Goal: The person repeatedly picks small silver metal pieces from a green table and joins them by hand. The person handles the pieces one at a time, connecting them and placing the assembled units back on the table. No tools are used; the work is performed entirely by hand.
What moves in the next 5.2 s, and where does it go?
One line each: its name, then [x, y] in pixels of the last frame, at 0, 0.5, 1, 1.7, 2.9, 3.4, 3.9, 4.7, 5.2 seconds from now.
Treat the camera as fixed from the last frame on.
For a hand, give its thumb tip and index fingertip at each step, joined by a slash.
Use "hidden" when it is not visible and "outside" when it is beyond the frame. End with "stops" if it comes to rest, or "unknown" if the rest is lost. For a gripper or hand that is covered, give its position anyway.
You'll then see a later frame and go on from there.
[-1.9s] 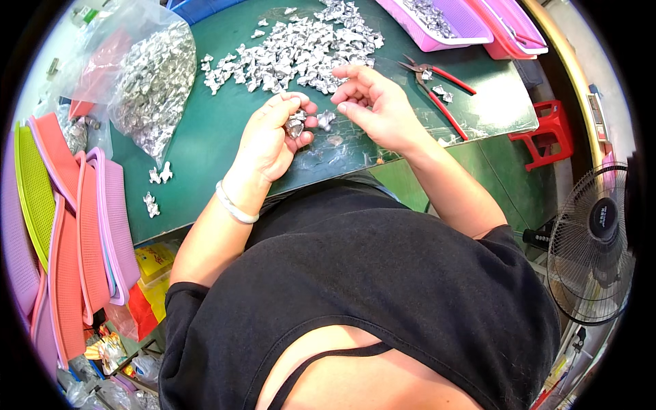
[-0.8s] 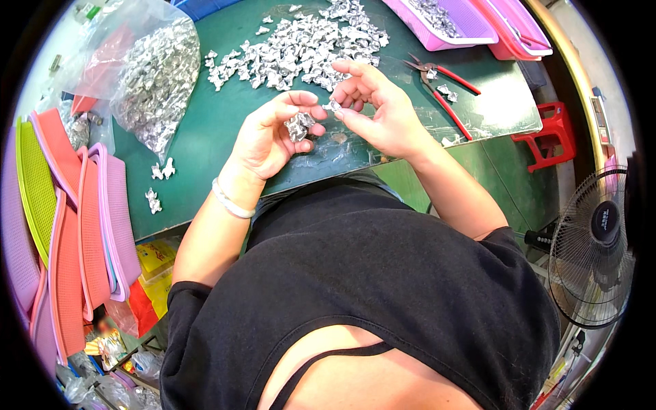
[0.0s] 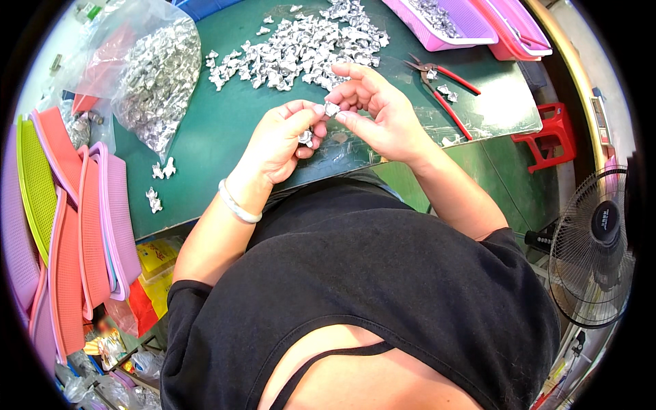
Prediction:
handful of silver metal pieces: [305, 137] [304, 136] [228, 64] hidden hidden hidden hidden hidden hidden
small silver metal piece: hidden hidden hidden hidden hidden hidden [288, 81] [273, 91] hidden
small silver metal piece: hidden hidden hidden hidden hidden hidden hidden [311, 97] [293, 91]
left hand: [319, 105]/[322, 115] [318, 107]/[321, 107] [231, 26]/[238, 34] unknown
right hand: [342, 115]/[334, 72] [343, 112]/[334, 70] [344, 114]/[337, 85] [362, 93]/[358, 65] [305, 84]/[290, 65] [303, 81]/[282, 57] [305, 85]/[298, 53] [318, 100]/[295, 71] [300, 95]/[285, 57]

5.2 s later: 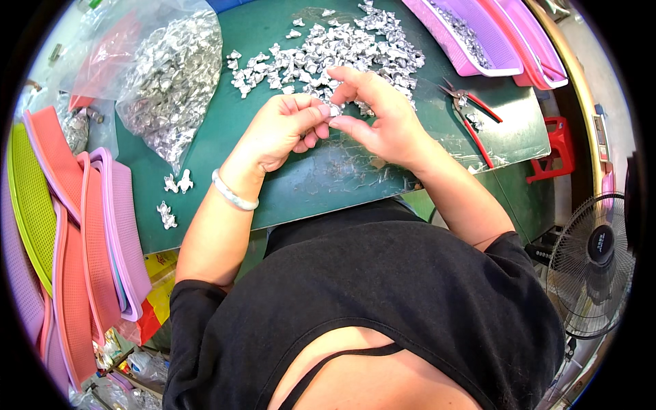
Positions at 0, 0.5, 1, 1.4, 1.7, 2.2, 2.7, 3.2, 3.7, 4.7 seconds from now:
small silver metal piece: [334, 110] [334, 107] [330, 105] [313, 102] hidden hidden hidden hidden hidden hidden
handful of silver metal pieces: hidden [302, 131] [302, 131] [297, 116] [292, 112] hidden hidden hidden [299, 129] hidden
left hand: [325, 107]/[330, 117] [321, 103]/[326, 118] [321, 102]/[326, 116] [308, 94]/[317, 91] [297, 86]/[307, 88] [324, 103]/[326, 112] [317, 96]/[322, 102] [318, 95]/[325, 109] [317, 95]/[323, 104] [315, 100]/[318, 106]
right hand: [342, 116]/[334, 73] [348, 99]/[340, 71] [345, 101]/[338, 72] [344, 107]/[336, 72] [345, 108]/[332, 81] [342, 99]/[334, 70] [340, 96]/[336, 71] [340, 97]/[336, 71] [341, 101]/[340, 68] [344, 113]/[336, 78]

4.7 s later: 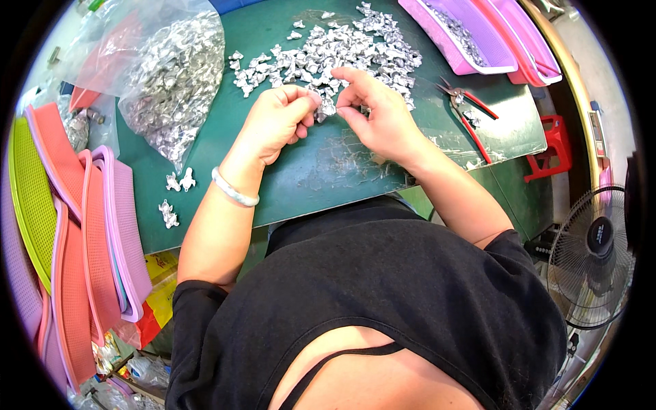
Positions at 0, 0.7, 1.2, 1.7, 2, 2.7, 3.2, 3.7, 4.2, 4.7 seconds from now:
small silver metal piece: hidden [324, 123] [324, 123] [324, 123] [324, 123] [324, 123] [325, 125] [331, 114] [324, 106] [287, 88]
handful of silver metal pieces: hidden hidden hidden hidden hidden [302, 121] [288, 116] [292, 121] [296, 126] [275, 105]
left hand: [316, 98]/[319, 104] [319, 97]/[322, 109] [323, 99]/[323, 98] [323, 99]/[323, 96] [324, 100]/[328, 113] [311, 89]/[323, 104] [299, 83]/[309, 90] [320, 105]/[323, 118] [316, 101]/[316, 116] [272, 81]/[283, 80]
right hand: [344, 111]/[337, 77] [346, 96]/[341, 74] [348, 94]/[343, 71] [350, 93]/[342, 69] [345, 94]/[337, 75] [335, 90]/[327, 72] [333, 119]/[324, 88] [341, 106]/[332, 74] [348, 101]/[335, 71] [325, 117]/[309, 91]

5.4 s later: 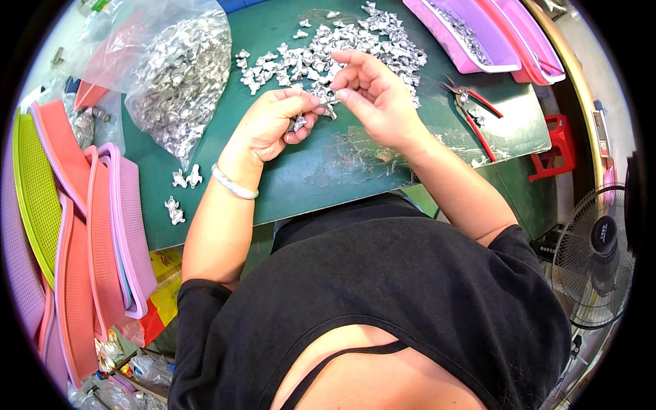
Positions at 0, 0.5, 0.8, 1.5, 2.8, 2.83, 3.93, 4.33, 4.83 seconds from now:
handful of silver metal pieces: [297, 123] [294, 122] [297, 121] [299, 120] hidden hidden [298, 121] [302, 118] [288, 109]
left hand: [315, 97]/[320, 109] [311, 95]/[315, 108] [315, 96]/[317, 107] [313, 88]/[321, 98] [321, 106]/[323, 113] [320, 105]/[323, 113] [317, 94]/[319, 103] [311, 84]/[324, 99] [289, 77]/[297, 88]
right hand: [341, 95]/[335, 59] [338, 92]/[332, 67] [338, 94]/[334, 68] [338, 99]/[337, 63] [335, 98]/[329, 71] [335, 97]/[330, 70] [338, 97]/[333, 71] [336, 100]/[334, 66] [335, 102]/[320, 78]

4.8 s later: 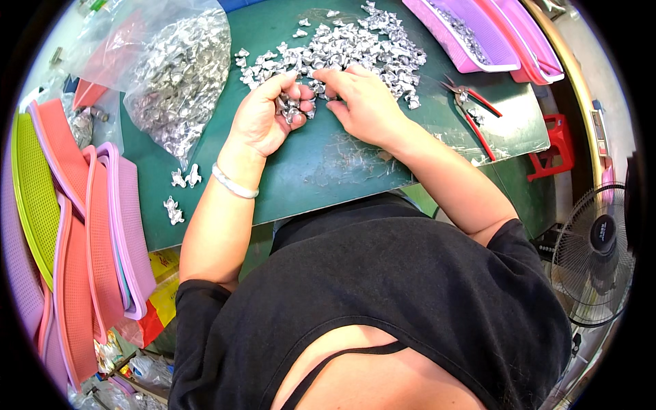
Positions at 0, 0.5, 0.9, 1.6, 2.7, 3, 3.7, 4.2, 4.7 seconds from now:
small silver metal piece: hidden hidden [337, 109] [337, 109] [332, 102] [331, 97] [327, 99] [325, 97] hidden
handful of silver metal pieces: [288, 108] [292, 117] [295, 124] [296, 122] [303, 125] [302, 121] [296, 121] [302, 121] [295, 110]
left hand: [288, 76]/[297, 87] [315, 96]/[318, 105] [313, 96]/[317, 108] [314, 94]/[318, 100] [322, 100]/[324, 104] [319, 98]/[321, 106] [313, 98]/[316, 108] [315, 87]/[322, 107] [295, 81]/[306, 91]
right hand: [335, 101]/[320, 77] [339, 103]/[323, 76] [345, 99]/[331, 71] [338, 100]/[330, 72] [342, 99]/[336, 73] [341, 94]/[331, 76] [339, 92]/[329, 78] [337, 99]/[333, 70] [350, 87]/[340, 61]

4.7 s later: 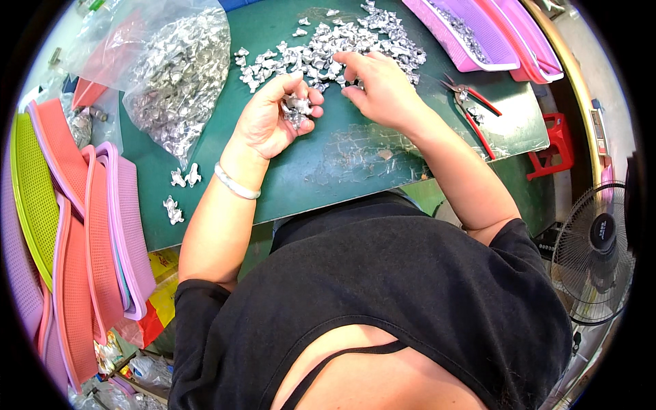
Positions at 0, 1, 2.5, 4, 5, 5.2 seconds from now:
small silver metal piece: hidden [335, 105] [327, 96] [323, 89] [322, 92] [290, 79]
handful of silver metal pieces: [295, 109] [289, 106] [298, 119] [296, 117] [295, 114] [282, 99]
left hand: [295, 80]/[306, 90] [294, 76]/[307, 83] [313, 93]/[318, 96] [310, 89]/[317, 99] [306, 88]/[311, 90] [278, 75]/[289, 74]
right hand: [350, 86]/[340, 59] [344, 105]/[318, 81] [344, 99]/[326, 56] [341, 89]/[330, 56] [342, 87]/[331, 56] [338, 91]/[324, 63]

